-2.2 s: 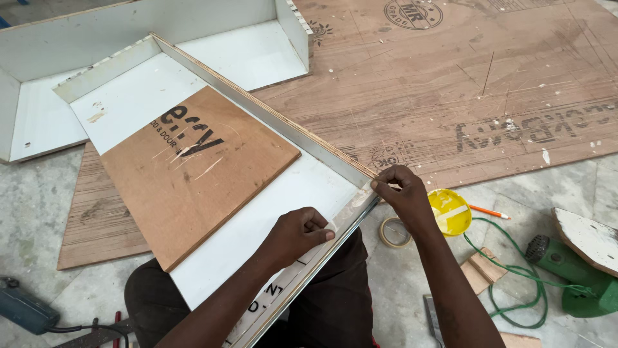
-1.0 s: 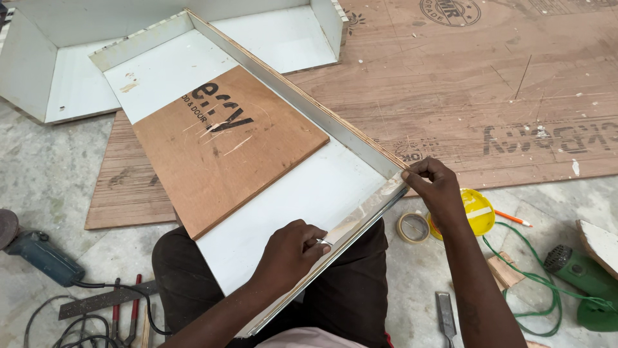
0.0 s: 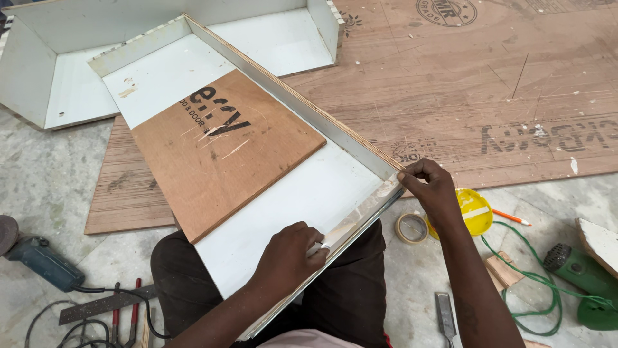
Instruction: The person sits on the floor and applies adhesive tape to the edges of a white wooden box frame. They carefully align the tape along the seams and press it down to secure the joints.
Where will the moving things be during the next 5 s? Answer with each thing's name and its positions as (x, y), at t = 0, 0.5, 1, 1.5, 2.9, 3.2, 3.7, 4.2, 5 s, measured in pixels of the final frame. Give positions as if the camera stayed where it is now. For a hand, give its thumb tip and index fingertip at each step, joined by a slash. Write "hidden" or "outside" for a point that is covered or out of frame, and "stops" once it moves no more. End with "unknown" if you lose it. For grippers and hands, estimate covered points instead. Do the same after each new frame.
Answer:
marble-patterned edge tape strip: (318, 250) (319, 247) (322, 244) stops
left hand: (326, 254)/(318, 243) (308, 263)/(304, 253) (301, 265)/(287, 261) (298, 268)/(295, 257) (270, 296)/(260, 296) (269, 296)/(258, 296) (249, 304)/(257, 299) (240, 317)/(243, 291) (231, 316)/(237, 285)

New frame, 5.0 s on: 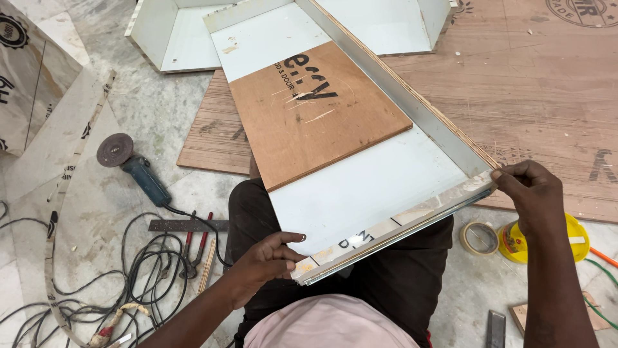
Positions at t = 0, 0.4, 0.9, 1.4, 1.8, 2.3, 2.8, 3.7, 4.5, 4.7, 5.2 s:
marble-patterned edge tape strip: (393, 223) (395, 222) (397, 221) (391, 225) (390, 226) (387, 228) (381, 233) (390, 227) (395, 220) stops
left hand: (296, 263)/(302, 240) (297, 266)/(304, 243) (332, 256)/(336, 233) (368, 238)/(372, 222) (390, 230)/(393, 215) (438, 208)/(437, 193) (484, 181)/(473, 169) (374, 245)/(368, 228) (333, 266)/(325, 243) (338, 261)/(330, 237) (296, 281)/(297, 249)

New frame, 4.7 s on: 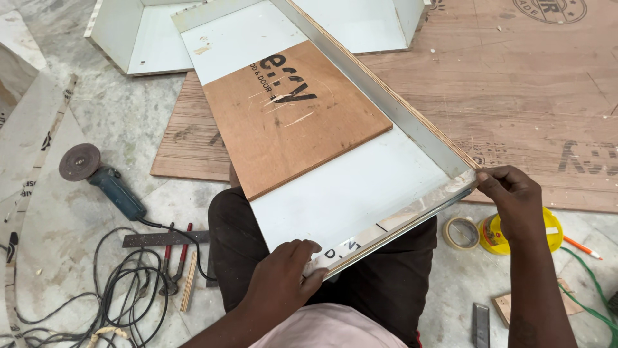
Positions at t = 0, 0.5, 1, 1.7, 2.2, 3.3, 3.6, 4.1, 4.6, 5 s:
white wooden box frame: (311, 130) (314, 130) (309, 135) (349, 128) (348, 127) (348, 127) (346, 126) stops
marble-patterned edge tape strip: (380, 228) (379, 228) (379, 234) (399, 236) stops
left hand: (325, 274)/(316, 250) (283, 297)/(282, 263) (419, 195)/(392, 196) (484, 194)/(481, 177) (484, 195)/(479, 180) (481, 196)/(476, 181) stops
right hand: (481, 177)/(482, 175) (484, 180)/(482, 175) (481, 194)/(487, 176) (485, 187)/(486, 178) stops

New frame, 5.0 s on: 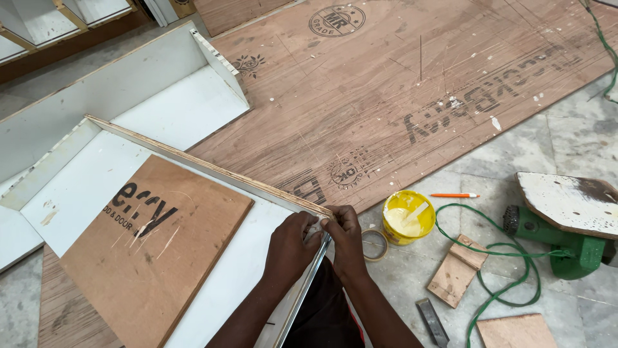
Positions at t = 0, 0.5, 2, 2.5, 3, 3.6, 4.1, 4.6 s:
white wooden box frame: (168, 250) (163, 260) (160, 266) stops
left hand: (320, 236)/(314, 223) (320, 240)/(313, 222) (320, 229)/(314, 219) (309, 260)/(305, 247) (321, 218)/(313, 227) (290, 295)/(280, 298) (280, 332)/(266, 306) (281, 320)/(279, 306)

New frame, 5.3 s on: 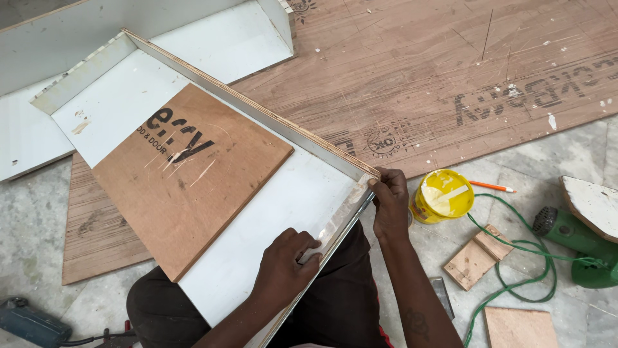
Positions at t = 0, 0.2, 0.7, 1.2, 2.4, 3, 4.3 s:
marble-patterned edge tape strip: (303, 263) (304, 264) (304, 265) (306, 258) (303, 259) (296, 259) (294, 253)
left hand: (319, 258)/(317, 248) (319, 259)/(316, 248) (321, 260)/(319, 246) (356, 204)/(359, 185) (363, 186)/(354, 185) (317, 249)/(313, 237) outside
right hand: (372, 181)/(378, 173) (372, 181)/(378, 173) (373, 182)/(379, 173) (374, 181)/(378, 168) (368, 176)/(373, 171) (364, 176)/(370, 170) (360, 172)/(369, 165)

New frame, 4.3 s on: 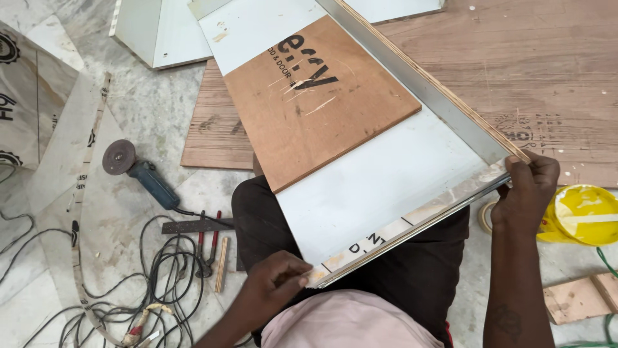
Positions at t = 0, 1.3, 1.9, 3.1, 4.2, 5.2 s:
white wooden box frame: (338, 116) (337, 116) (337, 118) (334, 120) (327, 125) (327, 125)
marble-patterned edge tape strip: (407, 220) (406, 224) (405, 225) (405, 229) (398, 234) (399, 235)
left hand: (303, 282)/(305, 275) (322, 285)/(322, 272) (352, 285)/(361, 260) (341, 312)/(356, 261) (459, 203)/(448, 197) (347, 259)/(349, 252)
right hand: (512, 161)/(528, 157) (512, 164)/(526, 159) (510, 165)/(524, 161) (513, 166)/(527, 162) (510, 170)/(520, 169) (514, 173)/(520, 169)

